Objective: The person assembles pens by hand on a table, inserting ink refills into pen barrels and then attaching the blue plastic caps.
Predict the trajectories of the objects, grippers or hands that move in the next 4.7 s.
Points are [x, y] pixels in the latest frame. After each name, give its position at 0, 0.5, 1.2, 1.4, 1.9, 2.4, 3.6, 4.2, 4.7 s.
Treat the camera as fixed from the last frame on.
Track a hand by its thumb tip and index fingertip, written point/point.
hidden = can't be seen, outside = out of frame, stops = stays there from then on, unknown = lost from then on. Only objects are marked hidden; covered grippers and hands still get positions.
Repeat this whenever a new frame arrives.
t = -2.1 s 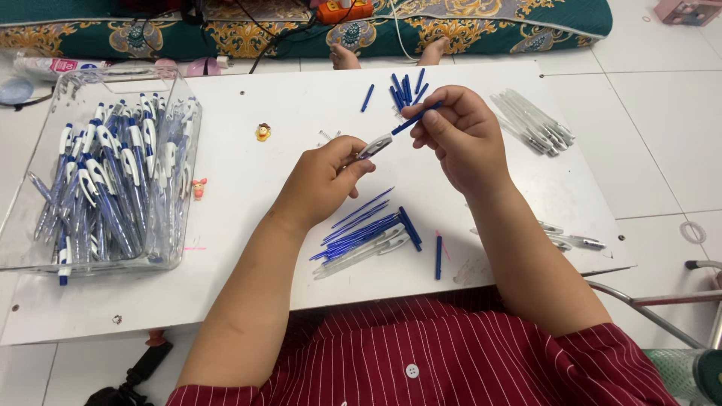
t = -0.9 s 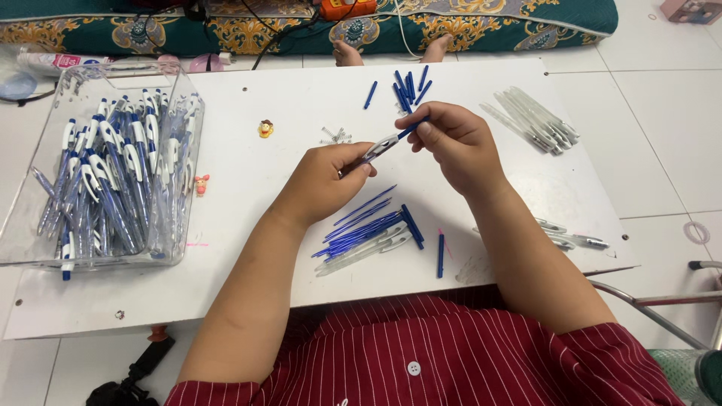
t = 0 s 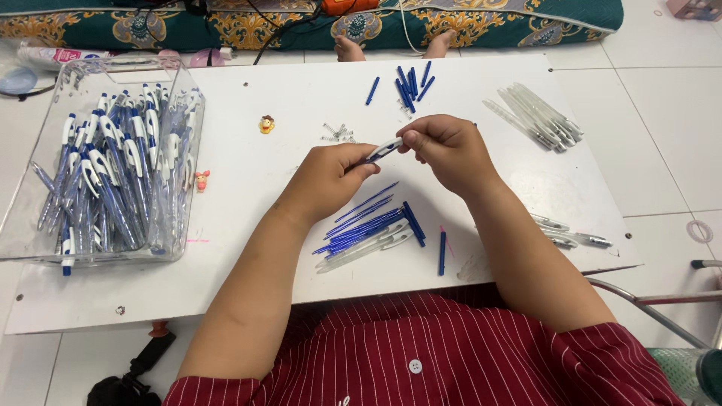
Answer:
clear pen barrel with white clip: hidden hidden hidden [512, 114] [503, 122] [463, 121] [352, 120] [361, 127] [350, 118]
thin blue ink refill: [367, 202] [367, 202] [367, 202] [367, 202] [367, 202] [367, 202] [367, 202] [367, 202] [353, 208]
left hand: [375, 164]/[384, 145] [370, 169]/[381, 154] [64, 170]/[74, 152] [56, 171]/[54, 134] [180, 132]/[178, 105] [359, 140]/[364, 100] [342, 128]/[345, 117] [352, 136]/[356, 124] [339, 129]/[343, 119]
right hand: [406, 134]/[400, 134] [404, 127]/[398, 147] [507, 114]/[505, 108] [526, 126]/[526, 122] [526, 138]/[521, 142] [484, 134]/[473, 123] [409, 119]/[402, 109] [396, 114]/[390, 104] [366, 196]/[356, 191]

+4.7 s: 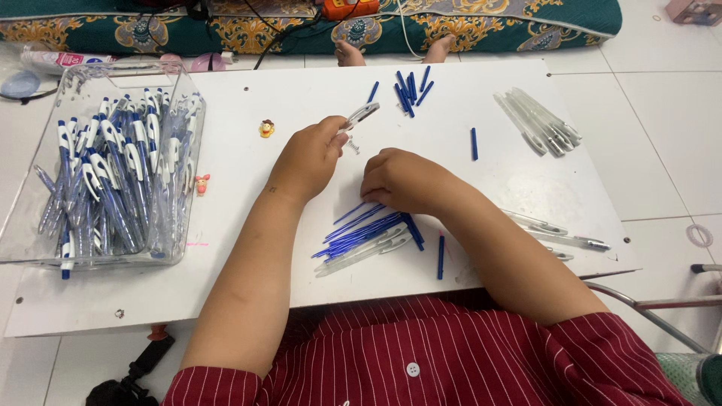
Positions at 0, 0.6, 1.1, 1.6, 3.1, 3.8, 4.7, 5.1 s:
blue plastic cap: [474, 143] [474, 143] hidden hidden [416, 112] [438, 91] [411, 120] [414, 133]
clear pen barrel with white clip: [353, 121] [357, 116] [374, 128] [369, 128] [376, 135] [373, 134] [372, 133] [382, 145]
thin blue ink refill: [355, 210] [397, 151] [444, 85] [398, 111] hidden hidden hidden hidden
left hand: [342, 131]/[345, 122] [343, 134]/[350, 126] [360, 141]/[370, 133] [358, 139]/[366, 133] [362, 149]/[373, 137] [360, 144]/[373, 135] [358, 138]/[368, 133] [368, 147]/[378, 137]
right hand: [369, 199]/[358, 193] [388, 140]/[379, 132] [433, 93]/[436, 82] [428, 124]/[421, 98] [418, 108]/[415, 106] [434, 92]/[428, 82] [416, 111]/[416, 114] [410, 119]/[403, 116]

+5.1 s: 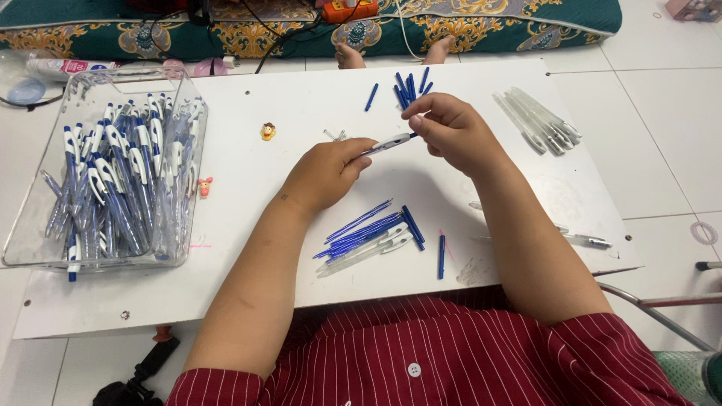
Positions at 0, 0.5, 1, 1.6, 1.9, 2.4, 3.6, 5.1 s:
clear pen barrel with white clip: [382, 147] [379, 139] [380, 143] [280, 80] [71, 98] hidden hidden hidden
clear pen barrel with white clip: hidden hidden hidden hidden hidden hidden [393, 120] [360, 119]
left hand: [369, 149]/[378, 139] [363, 149]/[374, 140] [365, 151]/[374, 143] [261, 111]/[271, 90] [55, 150]/[69, 139] [127, 103]/[102, 73] [352, 141]/[354, 113] [341, 129]/[345, 123]
right hand: [410, 120]/[403, 117] [415, 115]/[414, 121] [408, 113]/[410, 136] [457, 78]/[445, 92] [460, 91]/[455, 97] [500, 91]/[500, 103] [416, 119]/[405, 119] [389, 135]/[380, 128]

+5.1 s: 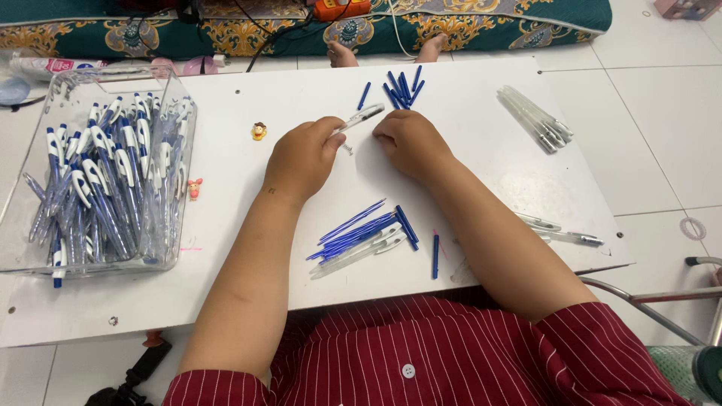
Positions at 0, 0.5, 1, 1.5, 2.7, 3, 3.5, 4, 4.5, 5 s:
clear pen barrel with white clip: [354, 121] [355, 125] [360, 128] [357, 113] [328, 98] [350, 108] [368, 123] [357, 119] [357, 123] [362, 132]
small metal spring: hidden [387, 133] [393, 117] hidden hidden hidden hidden hidden hidden hidden
thin blue ink refill: [352, 219] [352, 219] [352, 219] [352, 219] [353, 175] [400, 75] [446, 77] hidden hidden hidden
blue plastic cap: hidden hidden hidden hidden hidden hidden hidden [400, 101] [411, 129] [413, 117]
left hand: [335, 131]/[339, 125] [335, 133]/[339, 126] [341, 137]/[345, 127] [339, 134]/[342, 126] [316, 122]/[320, 118] [334, 130]/[340, 129] [352, 144]/[352, 144] [341, 139]/[345, 135] [339, 138]/[343, 139] [343, 145]/[348, 141]
right hand: [383, 136]/[374, 129] [398, 129]/[391, 125] [405, 112]/[395, 110] [407, 97]/[396, 92] [377, 171]/[368, 169] [408, 113]/[400, 102] [415, 95]/[422, 86] [420, 114]/[412, 92] [426, 135]/[426, 129] [409, 134]/[405, 129]

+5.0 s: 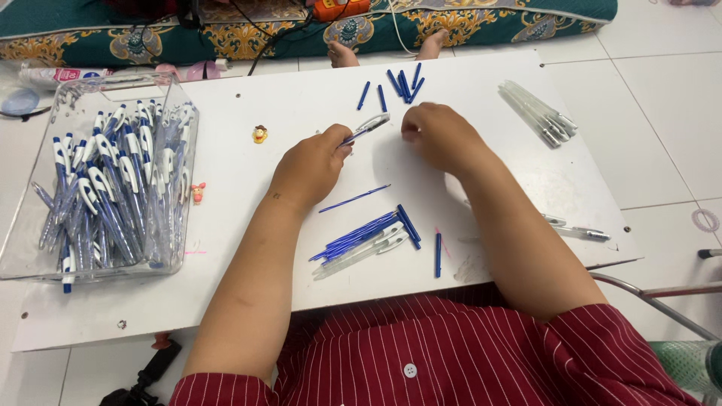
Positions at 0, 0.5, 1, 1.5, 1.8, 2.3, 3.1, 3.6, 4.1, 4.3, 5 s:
blue plastic cap: [412, 114] [414, 99] [409, 101] [402, 111] [401, 113] [401, 111] [401, 114] [393, 126] [396, 118] hidden hidden
right hand: [409, 131]/[405, 126] [435, 80]/[430, 75] [423, 85]/[420, 84] [410, 96]/[413, 108] [408, 100]/[411, 111] [411, 102]/[409, 104] [414, 106]/[407, 103] [399, 113]/[395, 124] [402, 105]/[398, 124] [404, 105]/[400, 129] [404, 105]/[406, 142]

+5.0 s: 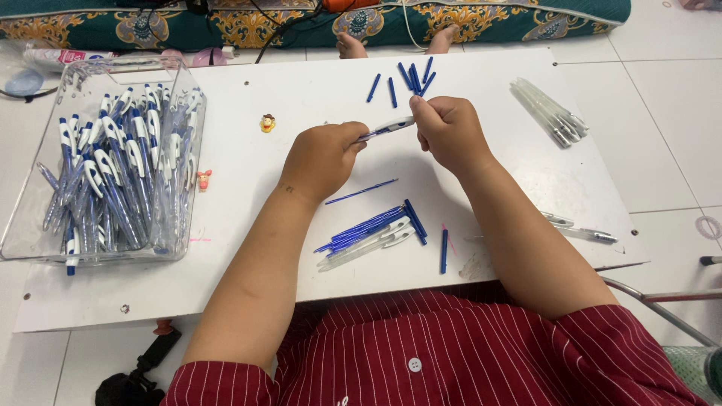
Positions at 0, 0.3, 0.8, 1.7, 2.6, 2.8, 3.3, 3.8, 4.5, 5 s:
clear pen barrel with white clip: hidden hidden hidden [485, 197] [499, 199] [456, 169] [306, 72] [325, 102] [356, 128] [359, 143]
small metal spring: hidden hidden hidden hidden hidden hidden hidden hidden [358, 137] [382, 132]
left hand: [356, 140]/[366, 136] [357, 138]/[367, 134] [353, 135]/[361, 135] [61, 149]/[47, 137] [334, 142]/[344, 136] [366, 154]/[373, 140] [282, 108]/[290, 86] [317, 119]/[317, 119] [350, 148]/[353, 141] [335, 156]/[340, 149]
right hand: [416, 100]/[417, 137] [418, 86]/[410, 127] [416, 103]/[408, 120] [453, 85]/[449, 80] [513, 203]/[507, 198] [466, 174]/[466, 170] [395, 79]/[393, 63] [365, 146]/[366, 141] [370, 140]/[368, 138] [392, 134]/[387, 127]

